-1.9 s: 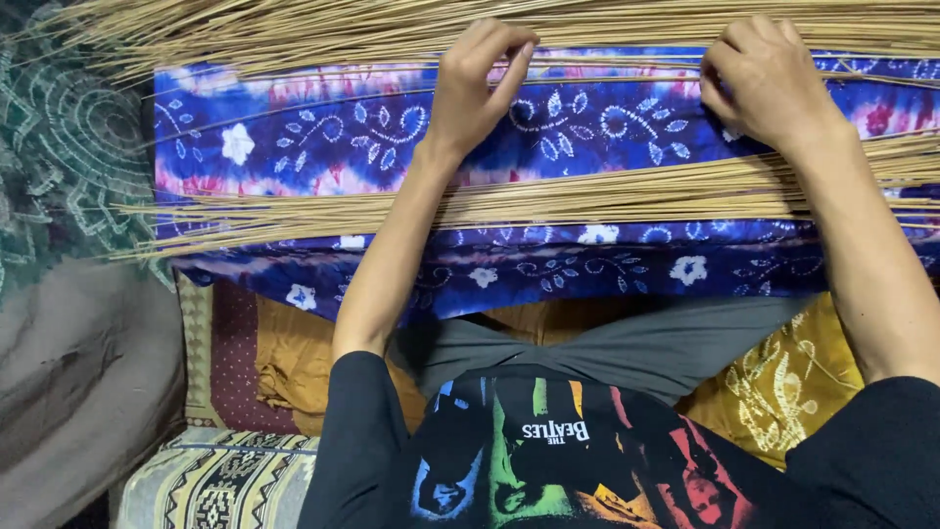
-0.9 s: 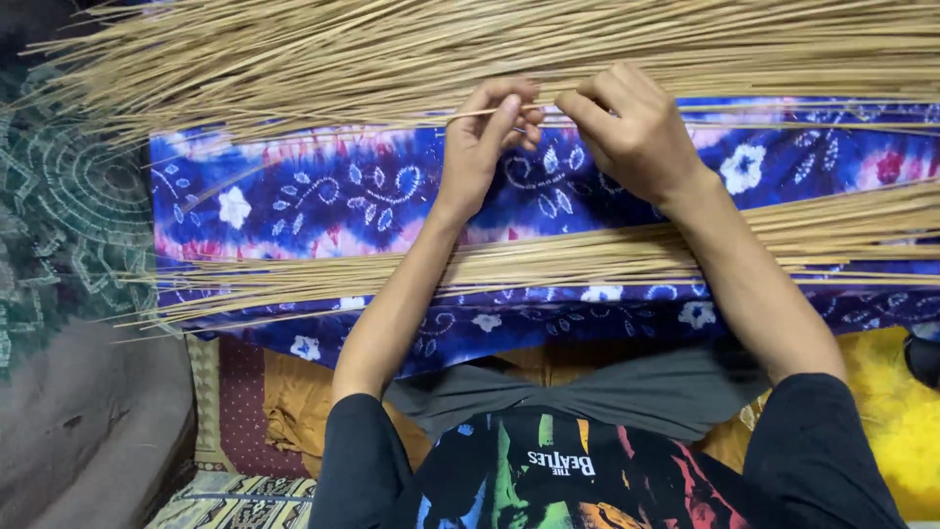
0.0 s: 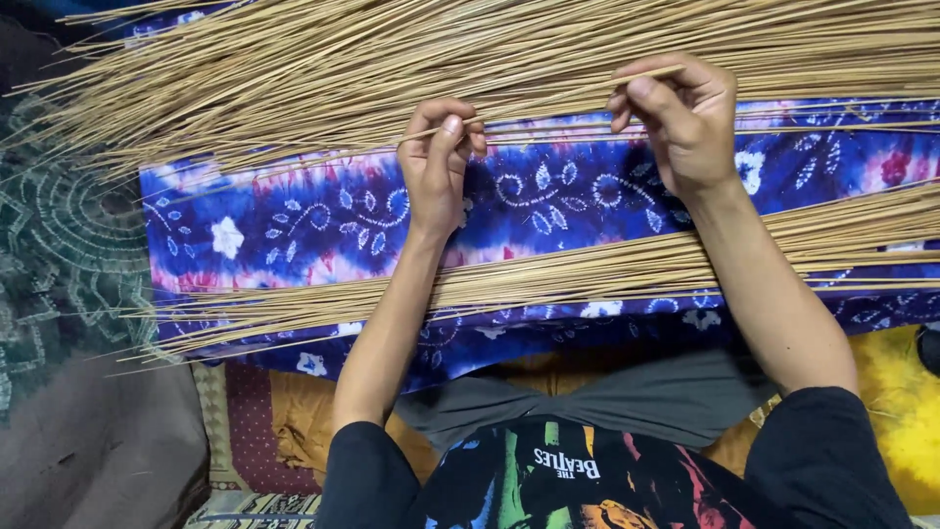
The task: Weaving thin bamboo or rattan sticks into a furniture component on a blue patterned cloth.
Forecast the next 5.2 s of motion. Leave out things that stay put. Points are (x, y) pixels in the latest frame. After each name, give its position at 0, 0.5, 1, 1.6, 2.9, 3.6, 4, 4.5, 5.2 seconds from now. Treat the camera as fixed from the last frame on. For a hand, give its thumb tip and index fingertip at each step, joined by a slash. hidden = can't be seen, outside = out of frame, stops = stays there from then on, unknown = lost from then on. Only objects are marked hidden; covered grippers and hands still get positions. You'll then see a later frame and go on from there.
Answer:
long thin bamboo stick: (352, 150) (315, 159) (314, 158) (281, 151) (297, 155) (332, 153) (336, 150) (339, 152) (350, 168)
left hand: (461, 123)/(468, 110) (479, 129)/(476, 113) (476, 126)/(477, 109) (495, 134)/(495, 120) (523, 135)/(521, 120) (527, 137)/(523, 117) (534, 140)/(531, 123) (506, 119)/(514, 120) (521, 127)/(526, 114)
right hand: (627, 90)/(623, 77) (622, 100)/(614, 77) (634, 86)/(621, 74) (566, 142)/(562, 104) (584, 128)/(585, 104) (583, 124)/(577, 110) (579, 128)/(574, 114) (585, 126)/(583, 112) (588, 115)/(594, 102)

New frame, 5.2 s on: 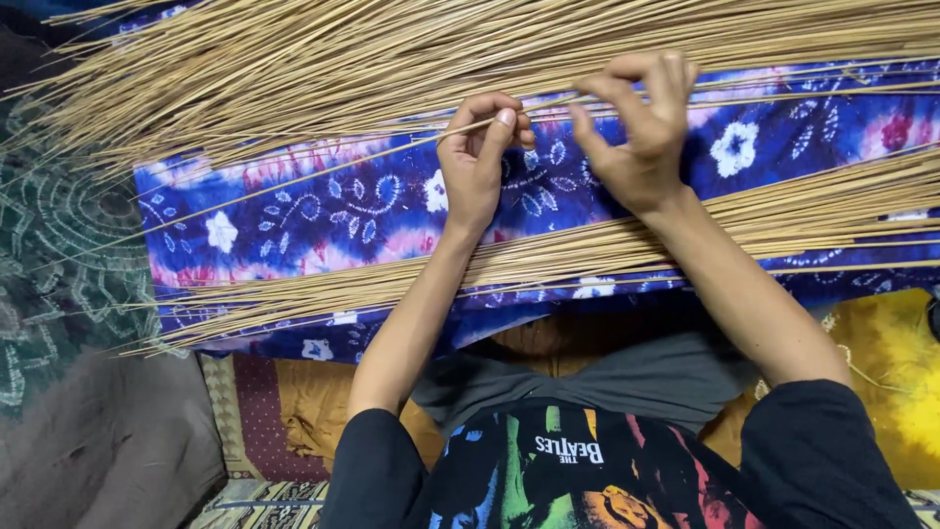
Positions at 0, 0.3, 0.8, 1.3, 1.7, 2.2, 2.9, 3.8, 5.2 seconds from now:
long thin bamboo stick: (338, 168) (336, 171) (337, 167) (333, 185) (333, 180) (353, 168) (369, 149) (350, 148) (339, 145)
left hand: (510, 117)/(515, 104) (518, 122)/(523, 109) (505, 117)/(509, 104) (514, 120)/(519, 107) (516, 121)/(519, 108) (502, 117)/(503, 104) (481, 112)/(485, 102) (490, 115)/(496, 101) (481, 111)/(487, 100)
right hand: (578, 101)/(584, 88) (549, 114)/(555, 110) (590, 104)/(594, 112) (544, 112)/(556, 110) (549, 107)/(550, 107) (573, 106)/(578, 106) (701, 26)/(693, 23) (612, 74)/(609, 70) (593, 92)/(598, 73)

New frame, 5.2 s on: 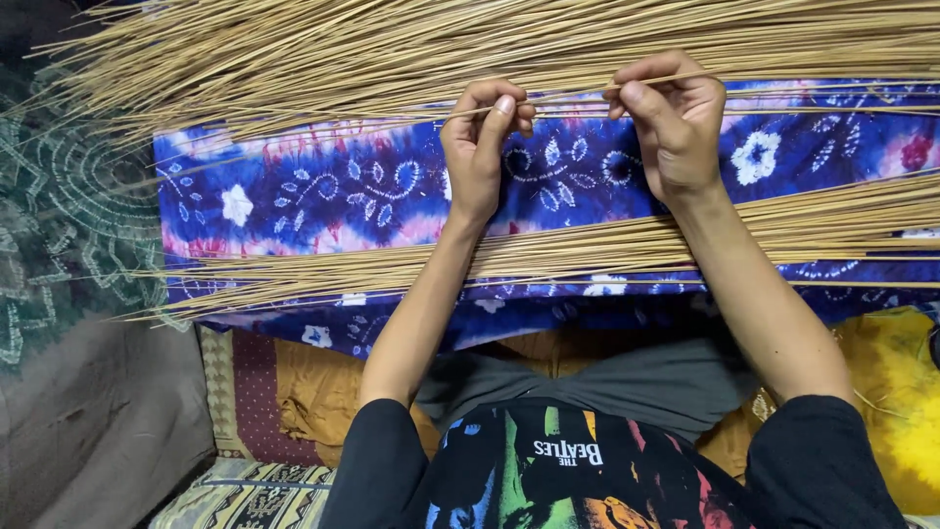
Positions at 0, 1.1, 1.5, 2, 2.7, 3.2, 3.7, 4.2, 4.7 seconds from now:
long thin bamboo stick: (367, 128) (362, 132) (361, 129) (362, 126) (367, 122) (376, 133) (381, 131) (413, 148) (415, 155)
left hand: (511, 104)/(519, 93) (514, 111)/(524, 100) (513, 107)/(522, 95) (510, 105)/(518, 94) (513, 107)/(522, 96) (526, 119)/(534, 104) (523, 114)/(528, 99) (579, 137)/(571, 111) (556, 126)/(554, 118)
right hand: (624, 93)/(632, 75) (621, 103)/(621, 83) (640, 88)/(639, 74) (618, 101)/(624, 81) (620, 103)/(628, 84) (613, 107)/(618, 89) (623, 98)/(628, 82) (592, 126)/(596, 110) (582, 133)/(587, 117)

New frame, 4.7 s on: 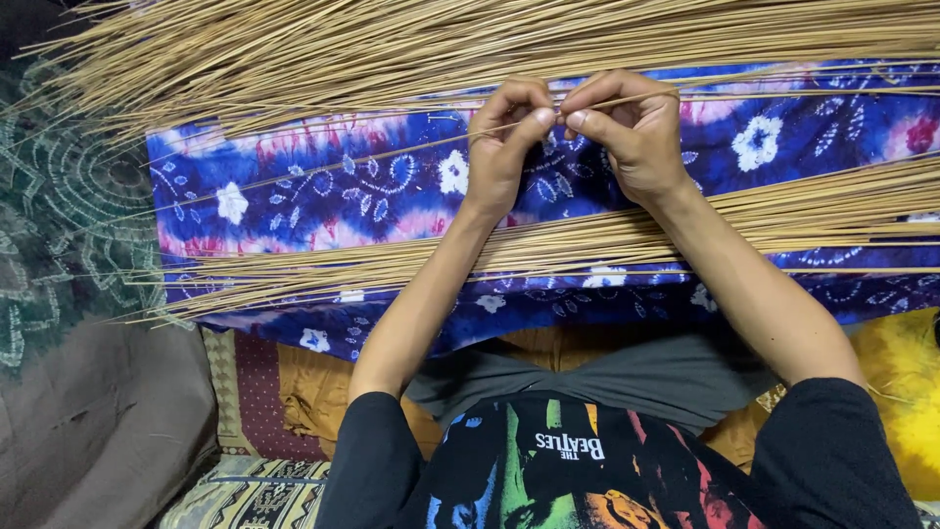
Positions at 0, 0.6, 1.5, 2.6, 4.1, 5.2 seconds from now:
long thin bamboo stick: (404, 150) (405, 132) (424, 156) (416, 127) (410, 138) (410, 124)
left hand: (546, 116)/(543, 109) (531, 103)/(536, 95) (562, 122)/(563, 108) (543, 109)/(546, 103) (539, 108)/(542, 96) (520, 108)/(529, 97)
right hand: (572, 122)/(577, 107) (597, 92)/(604, 73) (600, 76)/(602, 103) (586, 101)/(593, 92) (584, 97)/(588, 80) (612, 93)/(610, 80)

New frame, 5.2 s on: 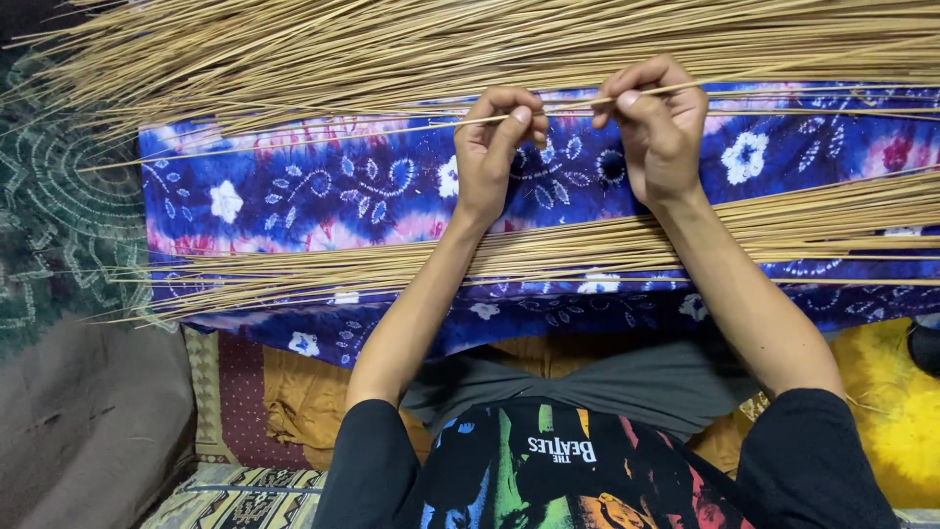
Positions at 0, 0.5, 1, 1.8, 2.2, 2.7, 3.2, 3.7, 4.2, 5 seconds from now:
long thin bamboo stick: (419, 128) (423, 130) (428, 137) (433, 126) (432, 128) (438, 125) (447, 127) (448, 122) (455, 126) (454, 110)
right hand: (618, 102)/(617, 90) (606, 112)/(609, 97) (601, 116)/(601, 103) (605, 109)/(605, 97) (606, 106)/(608, 92) (597, 115)/(598, 101) (593, 120)/(593, 105) (604, 115)/(606, 100) (592, 123)/(592, 109) (599, 113)/(603, 99)

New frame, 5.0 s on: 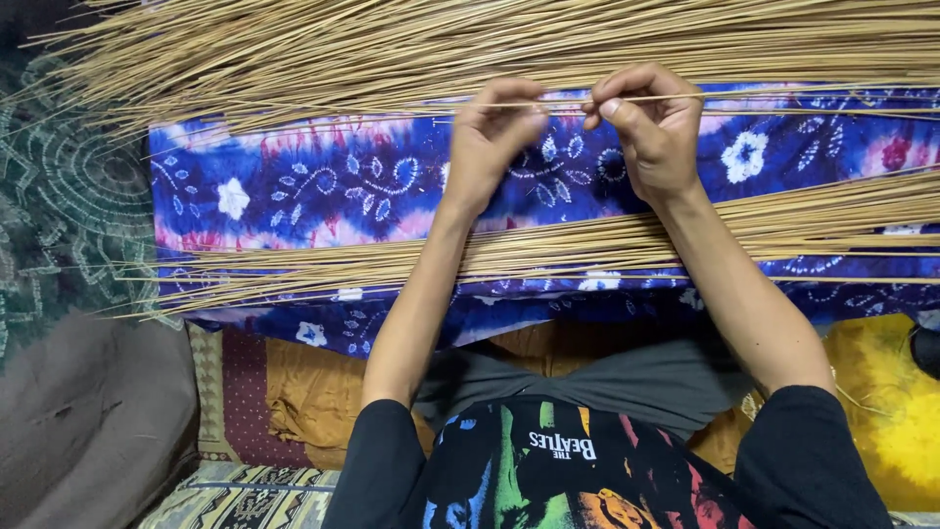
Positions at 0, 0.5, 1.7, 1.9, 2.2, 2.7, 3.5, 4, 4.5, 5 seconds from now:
long thin bamboo stick: (455, 106) (460, 100) (448, 124) (462, 116) (438, 121) (431, 125) (422, 133) stops
left hand: (539, 117)/(534, 86) (473, 99)/(478, 87) (517, 121)/(525, 110) (472, 116)/(475, 107) (513, 118)/(522, 107) (505, 120)/(513, 111) (513, 120)/(524, 107) (526, 123)/(532, 110) (531, 127)/(536, 113) (526, 129)/(527, 114)
right hand: (601, 109)/(605, 95) (625, 91)/(628, 79) (585, 115)/(587, 100) (605, 100)/(609, 87) (589, 113)/(592, 97) (591, 107)/(595, 94) (595, 111)/(599, 96) stops

